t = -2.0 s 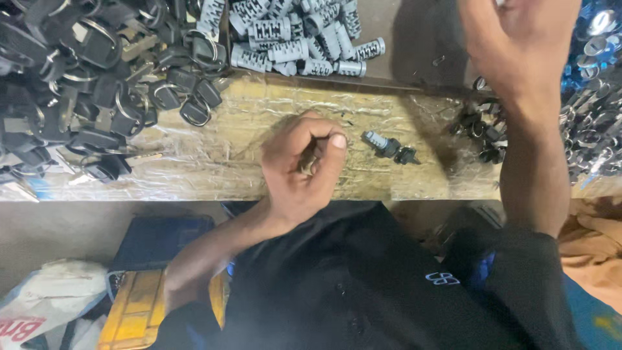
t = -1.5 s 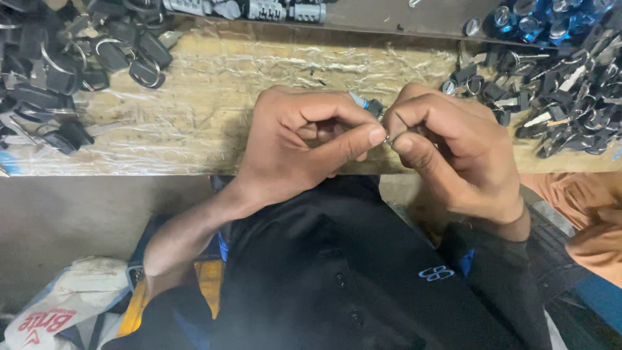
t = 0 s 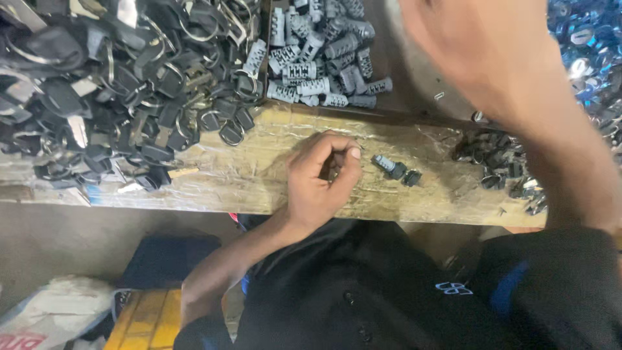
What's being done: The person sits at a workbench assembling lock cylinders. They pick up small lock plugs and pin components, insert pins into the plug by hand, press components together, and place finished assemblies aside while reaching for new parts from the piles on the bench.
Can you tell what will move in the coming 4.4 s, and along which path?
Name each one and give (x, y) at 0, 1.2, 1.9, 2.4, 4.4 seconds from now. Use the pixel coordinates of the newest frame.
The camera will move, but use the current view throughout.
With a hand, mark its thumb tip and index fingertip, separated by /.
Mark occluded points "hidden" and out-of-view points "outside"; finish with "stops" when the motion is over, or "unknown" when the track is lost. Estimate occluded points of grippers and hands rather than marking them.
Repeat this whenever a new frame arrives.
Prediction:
grey slotted lock plug: hidden hidden (433, 131) (403, 185) (357, 158)
left hand: (356, 151)/(353, 153) (372, 170)/(379, 170) (368, 157)/(377, 167) (394, 182)/(396, 185) (358, 157)/(356, 151)

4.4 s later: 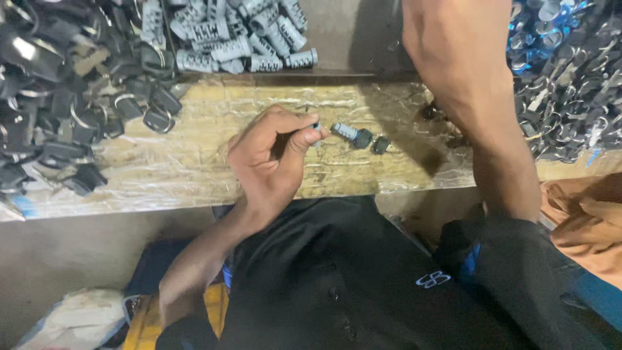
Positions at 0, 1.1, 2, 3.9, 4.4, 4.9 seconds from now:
grey lock plug with black keys inserted: (360, 138) (360, 138) (389, 166) hidden hidden hidden
grey slotted lock plug: (317, 130) (352, 188) (331, 171) hidden hidden hidden
blue lock cap: hidden (354, 186) (338, 172) hidden hidden hidden
left hand: (319, 129)/(315, 122) (369, 183)/(371, 171) (342, 179)/(342, 158) (482, 198)/(478, 143) (339, 144)/(344, 151) (328, 129)/(326, 117)
right hand: (419, 14)/(417, 16) (357, 195)/(372, 190) (382, 177)/(403, 172) (495, 107)/(493, 95) (364, 117)/(359, 113) unknown

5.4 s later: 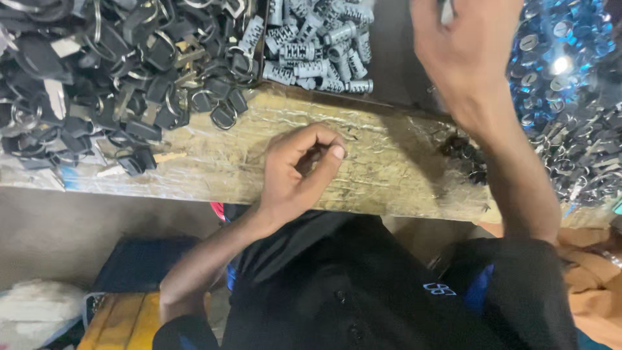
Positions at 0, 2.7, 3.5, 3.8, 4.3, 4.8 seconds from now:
grey slotted lock plug: hidden hidden hidden hidden (359, 56) (405, 163)
tiny metal lock component: hidden hidden (380, 176) (370, 159) (349, 148) (396, 162)
left hand: (342, 148)/(342, 151) (348, 129)/(350, 132) (365, 173)/(373, 172) (366, 163)/(372, 159) (344, 151)/(343, 151) (383, 163)/(386, 174)

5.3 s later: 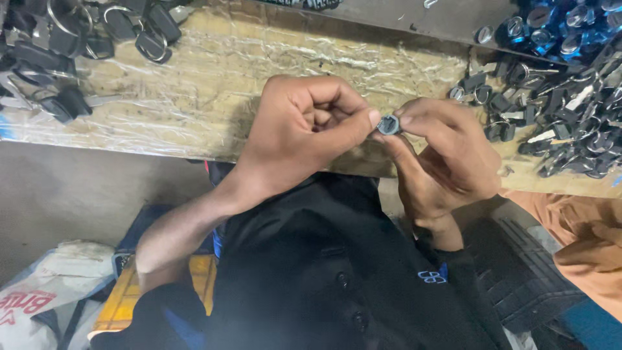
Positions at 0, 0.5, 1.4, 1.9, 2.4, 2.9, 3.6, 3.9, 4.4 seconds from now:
grey slotted lock plug: (388, 125) (388, 130) (346, 103) (362, 107) (348, 95) (374, 193) (356, 118) (363, 113) (366, 138)
pair of black keys on a ring: (477, 87) (477, 87) (477, 87) (477, 87) (477, 87) (477, 87) (476, 95) (510, 106) (410, 158)
blue lock cap: hidden hidden hidden hidden hidden (380, 192) (364, 119) (372, 114) (375, 139)
left hand: (373, 117)/(373, 128) (380, 117)/(368, 127) (349, 99)/(349, 91) (358, 103)/(356, 94) (350, 87)/(348, 80) (377, 193)/(373, 180) (365, 128)/(370, 115) (377, 121)/(379, 104) (375, 150)/(379, 137)
right hand: (378, 130)/(406, 119) (386, 139)/(403, 129) (457, 42)/(470, 25) outside (484, 15)/(484, 12) (364, 215)/(391, 185) (480, 106)/(490, 101) (488, 112)/(505, 113) (406, 159)/(415, 161)

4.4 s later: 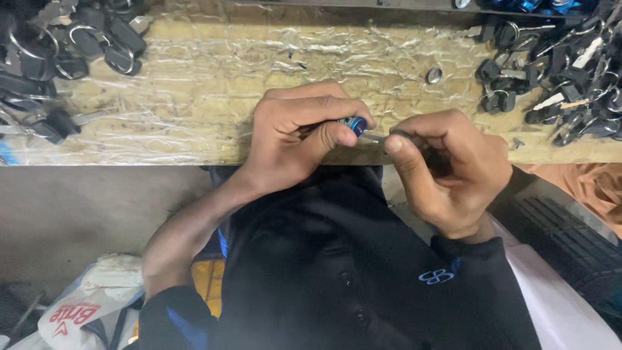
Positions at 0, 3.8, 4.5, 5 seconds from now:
grey slotted lock plug: (350, 124) (318, 67) stops
pair of black keys on a ring: (398, 140) (350, 72) stops
blue lock cap: (359, 124) hidden (333, 70) (333, 70)
tiny metal lock component: hidden hidden (380, 114) (348, 94)
left hand: (358, 136)/(364, 121) (315, 71)/(313, 75) (369, 110)/(368, 104) (338, 98)/(337, 101)
right hand: (397, 142)/(408, 142) outside (401, 113)/(389, 112) (387, 63)/(384, 47)

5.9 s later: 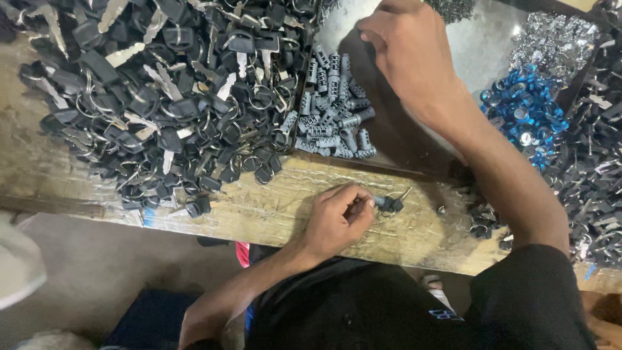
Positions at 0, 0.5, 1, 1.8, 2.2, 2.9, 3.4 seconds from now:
grey slotted lock plug: (364, 140) (364, 140) (364, 140) (364, 140) (417, 149) (399, 237) (395, 234)
left hand: (371, 205)/(369, 200) (363, 189)/(365, 196) (375, 225)/(382, 222) (347, 207)/(350, 209) (351, 206)/(354, 210) (383, 230)/(383, 233) (378, 223)/(372, 225)
right hand: (375, 37)/(369, 32) (402, 196)/(411, 194) (389, 231)/(398, 237) (383, 149)/(387, 143) (409, 153)/(418, 133) (387, 237)/(399, 225) (378, 231)/(395, 224)

